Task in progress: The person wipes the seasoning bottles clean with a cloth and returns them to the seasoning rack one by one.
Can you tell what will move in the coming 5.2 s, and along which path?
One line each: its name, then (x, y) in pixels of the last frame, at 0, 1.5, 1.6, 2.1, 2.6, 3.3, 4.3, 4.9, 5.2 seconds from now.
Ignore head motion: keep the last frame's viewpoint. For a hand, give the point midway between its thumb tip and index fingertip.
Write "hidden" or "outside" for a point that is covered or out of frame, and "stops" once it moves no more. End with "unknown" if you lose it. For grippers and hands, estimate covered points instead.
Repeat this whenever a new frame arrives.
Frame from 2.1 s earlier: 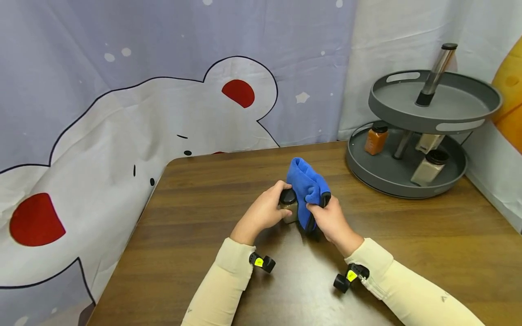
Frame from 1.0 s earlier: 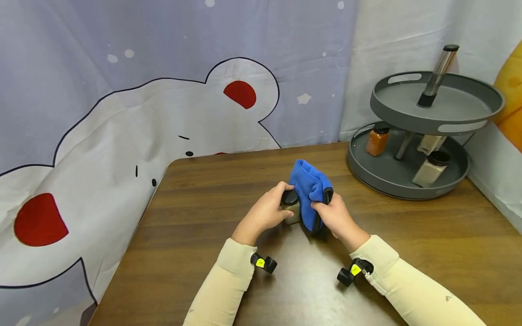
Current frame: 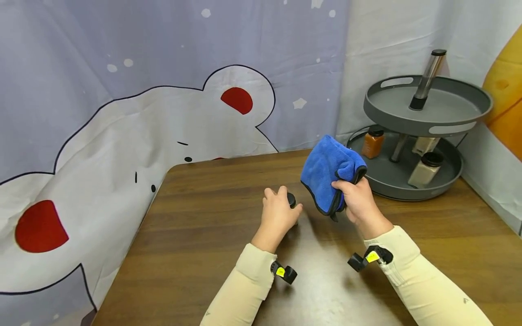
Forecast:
blue cloth with black trim: (330, 174) (308, 189) (307, 193) (308, 186) (309, 190) (307, 188) (309, 187) (311, 190) (321, 181)
right hand: (332, 175) (309, 197) (308, 200) (309, 195) (307, 199) (307, 197) (309, 197) (313, 196) (323, 185)

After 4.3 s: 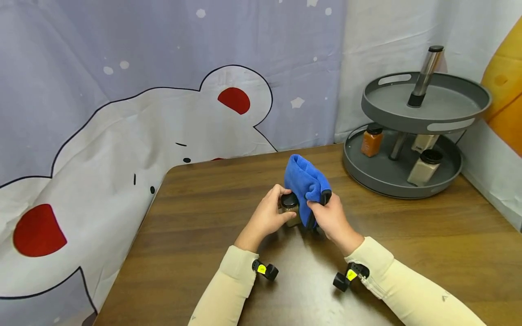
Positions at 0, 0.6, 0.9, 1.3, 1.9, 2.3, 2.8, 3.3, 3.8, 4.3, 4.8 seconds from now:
blue cloth with black trim: (307, 187) (309, 190) (319, 180) (320, 179) (317, 181) (312, 184) (304, 195) (304, 195) (303, 200) (319, 180) (320, 180)
right hand: (307, 196) (311, 196) (321, 184) (322, 183) (320, 186) (313, 190) (304, 199) (304, 200) (303, 203) (322, 185) (324, 183)

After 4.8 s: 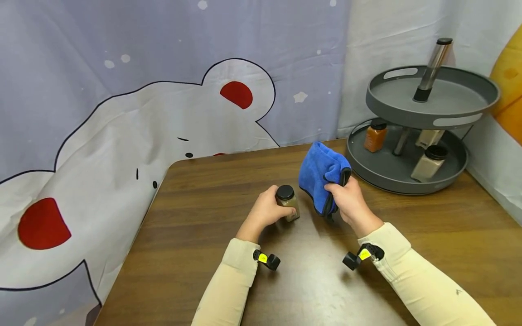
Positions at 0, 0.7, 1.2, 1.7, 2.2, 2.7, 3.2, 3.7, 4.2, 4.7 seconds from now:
beige seasoning bottle with black cap: (288, 203) (263, 168) (260, 165) (253, 166) (268, 166) (279, 183) (276, 180) (264, 171) (254, 165) (259, 168)
blue cloth with black trim: (323, 177) (314, 162) (290, 162) (284, 172) (303, 167) (303, 178) (301, 174) (295, 172) (295, 168) (323, 152)
left hand: (288, 202) (264, 166) (266, 161) (267, 162) (272, 165) (282, 183) (280, 180) (273, 170) (258, 165) (262, 168)
right hand: (326, 179) (315, 167) (292, 171) (285, 177) (299, 174) (301, 178) (299, 176) (293, 178) (296, 168) (325, 151)

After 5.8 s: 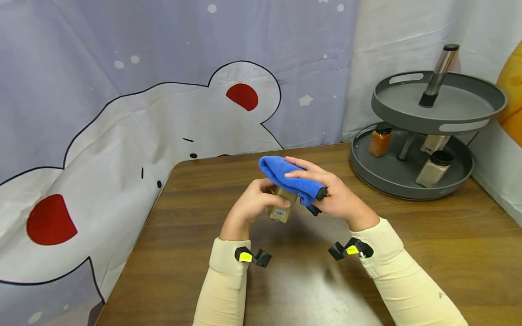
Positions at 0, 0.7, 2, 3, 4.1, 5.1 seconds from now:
beige seasoning bottle with black cap: (283, 204) (286, 211) (288, 208) (270, 181) (263, 177) (283, 181)
blue cloth with black trim: (292, 180) (299, 186) (295, 181) (337, 178) (354, 233) (357, 240)
left hand: (288, 194) (292, 199) (294, 197) (274, 178) (267, 175) (287, 183)
right hand: (293, 187) (303, 192) (295, 184) (340, 175) (345, 241) (287, 165)

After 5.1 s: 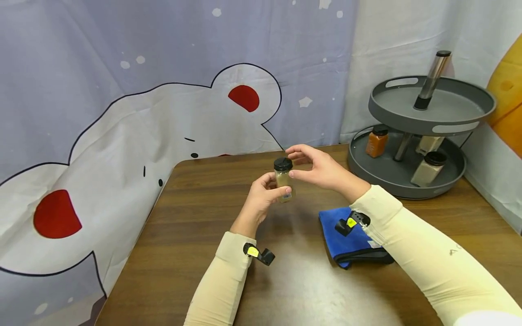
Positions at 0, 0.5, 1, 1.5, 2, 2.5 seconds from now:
beige seasoning bottle with black cap: (283, 179) (288, 183) (308, 167) (361, 157) (388, 155) hidden
left hand: (287, 182) (291, 186) (281, 178) (245, 181) (230, 183) unknown
right hand: (288, 164) (287, 170) (310, 155) (361, 141) (392, 141) unknown

